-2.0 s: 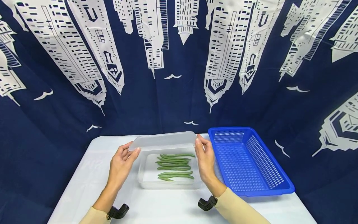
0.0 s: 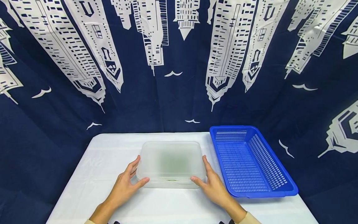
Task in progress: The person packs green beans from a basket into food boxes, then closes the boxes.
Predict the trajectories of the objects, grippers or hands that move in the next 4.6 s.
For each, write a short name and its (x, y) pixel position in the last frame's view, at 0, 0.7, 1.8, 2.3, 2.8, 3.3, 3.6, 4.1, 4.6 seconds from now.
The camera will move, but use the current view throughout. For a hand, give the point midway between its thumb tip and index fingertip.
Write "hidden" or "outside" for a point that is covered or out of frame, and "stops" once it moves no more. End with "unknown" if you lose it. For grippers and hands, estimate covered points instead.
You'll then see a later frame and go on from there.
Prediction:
left hand: (148, 167) (149, 169) (148, 169) (154, 162) (164, 158) (166, 156) unknown
right hand: (202, 166) (201, 168) (200, 170) (198, 164) (190, 156) (190, 152) stops

